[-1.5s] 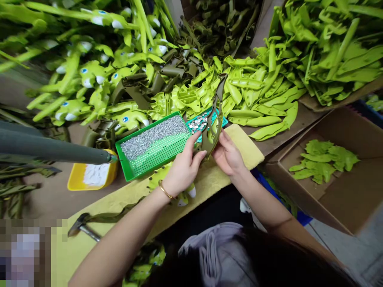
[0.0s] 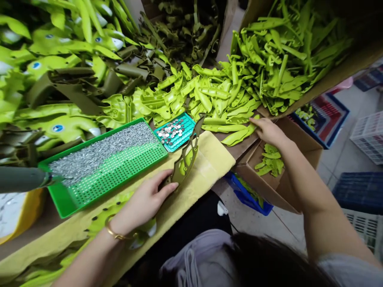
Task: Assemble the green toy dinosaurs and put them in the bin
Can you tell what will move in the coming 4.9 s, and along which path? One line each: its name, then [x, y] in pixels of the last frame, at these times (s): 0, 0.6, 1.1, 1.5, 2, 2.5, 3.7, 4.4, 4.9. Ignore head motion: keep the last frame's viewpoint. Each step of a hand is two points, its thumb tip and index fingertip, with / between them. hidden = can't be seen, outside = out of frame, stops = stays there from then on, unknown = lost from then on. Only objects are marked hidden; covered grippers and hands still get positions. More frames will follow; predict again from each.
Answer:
green dinosaur toy bow: [129, 219] [118, 232] [119, 235] [126, 222] [134, 221] [134, 226] [124, 235] [99, 246] [83, 245]
long lime green cover piece: [241, 135] [219, 130] [175, 180] [183, 166] [183, 179] [181, 185] [184, 173] [186, 180] [164, 187]
grey electric screwdriver: [15, 179] [15, 179] [15, 179] [15, 179] [15, 179] [15, 179] [15, 179] hidden [169, 105]
left hand: [179, 181]/[177, 171] [174, 189]/[176, 187] unknown
right hand: [255, 130]/[248, 119] [235, 143]/[230, 128] [181, 188]/[171, 179] [179, 178]/[178, 176] [196, 159]/[199, 166] [191, 163]/[197, 169] [174, 205]/[186, 206] unknown

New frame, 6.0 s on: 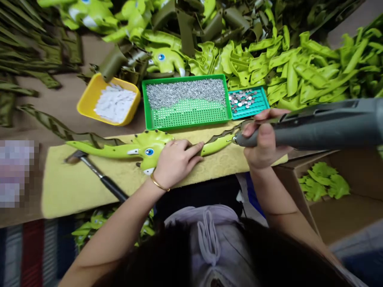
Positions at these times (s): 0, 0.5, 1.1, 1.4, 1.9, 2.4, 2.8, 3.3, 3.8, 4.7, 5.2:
green dinosaur toy bow: [153, 151] [155, 151] [154, 151] [156, 150] [157, 149] [156, 149] [155, 150] [156, 150] [158, 150] [170, 146] [171, 146]
grey electric screwdriver: [317, 128] [299, 93] [284, 62] [280, 62] [264, 153] [291, 71] [280, 59] [262, 103] [258, 97] [251, 68] [252, 144]
left hand: [202, 157]/[202, 144] [201, 156]/[202, 144] [201, 156]/[203, 143] [201, 156]/[202, 142] [201, 157]/[196, 146] [202, 156]/[196, 146] [202, 157]/[196, 145] [203, 157]/[196, 146] [202, 156]/[196, 147] [165, 159]/[157, 159] [167, 158]/[160, 157]

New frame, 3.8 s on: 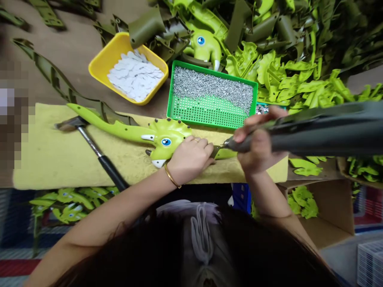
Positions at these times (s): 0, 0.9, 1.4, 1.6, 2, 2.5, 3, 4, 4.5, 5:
green dinosaur toy bow: [171, 141] [191, 143] [192, 143] [193, 145] [194, 144] [193, 143] [192, 143] [192, 145] [197, 146] [196, 144]
long lime green cover piece: [227, 153] [241, 155] [238, 155] [238, 155] [236, 155] [238, 154] hidden hidden hidden hidden
grey electric screwdriver: [317, 132] [331, 107] [299, 184] [295, 161] [299, 66] [305, 93] [258, 126] [286, 67] hidden [237, 199]
left hand: [215, 159]/[210, 148] [186, 157]/[170, 151] [189, 156]/[174, 151] [189, 157]/[174, 151] [188, 157]/[175, 151] [189, 156]/[176, 151] [188, 155]/[175, 151] [188, 161]/[176, 153] [195, 170]/[182, 154] [193, 167]/[181, 155]
right hand: [253, 128]/[271, 105] [302, 98]/[323, 75] [228, 178]/[239, 147] [237, 152]/[257, 122] [256, 66]/[260, 59] [278, 83]/[293, 58] [213, 119]/[226, 90] [251, 63]/[257, 63] [186, 223]/[207, 193] [182, 194]/[195, 157]

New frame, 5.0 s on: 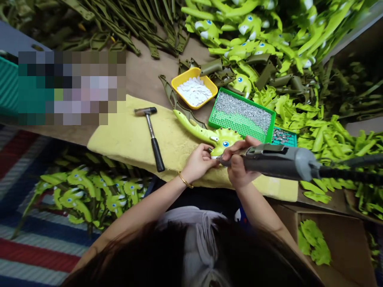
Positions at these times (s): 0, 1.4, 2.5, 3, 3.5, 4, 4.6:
green dinosaur toy bow: [227, 143] [227, 145] [221, 147] [228, 152] [230, 151] [224, 155] [228, 155]
grey electric screwdriver: [275, 161] [297, 152] [270, 131] [279, 89] [273, 89] [282, 107] [294, 98]
left hand: [222, 162]/[213, 151] [224, 165]/[214, 150] [224, 163]/[217, 153] [224, 170]/[217, 160] [202, 135]/[192, 131] [206, 140]/[195, 136] [204, 140]/[193, 137]
right hand: [233, 160]/[247, 137] [248, 152]/[267, 129] [226, 131]/[242, 111] [253, 87]/[257, 87] [250, 90]/[251, 92] [237, 119]/[235, 110] [242, 121]/[254, 100]

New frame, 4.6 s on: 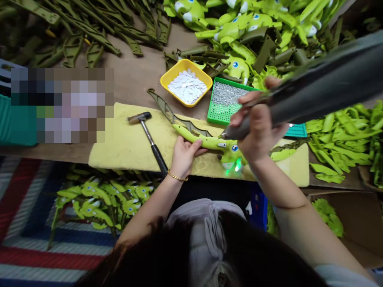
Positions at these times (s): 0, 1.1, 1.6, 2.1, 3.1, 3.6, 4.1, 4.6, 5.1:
green dinosaur toy bow: [233, 151] [231, 150] [231, 151] [233, 155] [237, 153] [237, 152] [240, 153] [243, 157] [118, 197]
long lime green cover piece: [282, 155] [279, 155] [278, 154] [283, 162] [279, 165] [276, 168] [280, 166] [309, 162] [219, 152]
grey electric screwdriver: [314, 84] [291, 128] [293, 128] [294, 106] [295, 72] [249, 74] [245, 73] [337, 87] [263, 91]
left hand: [206, 139]/[194, 136] [205, 139]/[194, 135] [206, 141]/[194, 137] [216, 158]/[204, 147] [191, 125]/[185, 125] [201, 140]/[192, 139] [198, 145]/[189, 141] [230, 162]/[228, 143] [97, 215]/[82, 190]
right hand: [248, 118]/[260, 91] [239, 139]/[256, 116] [243, 136]/[257, 116] unknown

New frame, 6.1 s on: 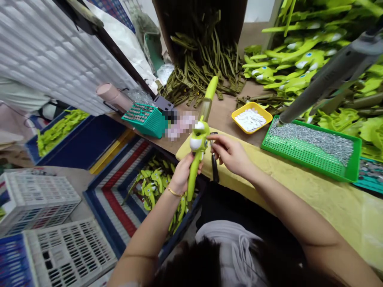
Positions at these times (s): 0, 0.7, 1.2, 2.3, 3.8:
green dinosaur toy bow: [199, 140] [203, 145] [193, 154] [182, 180] [157, 208]
long lime green cover piece: [211, 88] [218, 92] [207, 98] [213, 143] [149, 168]
hammer with black handle: [214, 162] [214, 162] [215, 157] [229, 134] [262, 143]
left hand: [198, 151]/[200, 157] [201, 159]/[204, 164] [188, 169]/[185, 166] [179, 191]/[168, 171] [161, 215]/[141, 219]
right hand: [213, 145]/[208, 142] [201, 156]/[210, 152] [217, 165]/[217, 150] [236, 158]/[232, 144] [252, 167]/[258, 151]

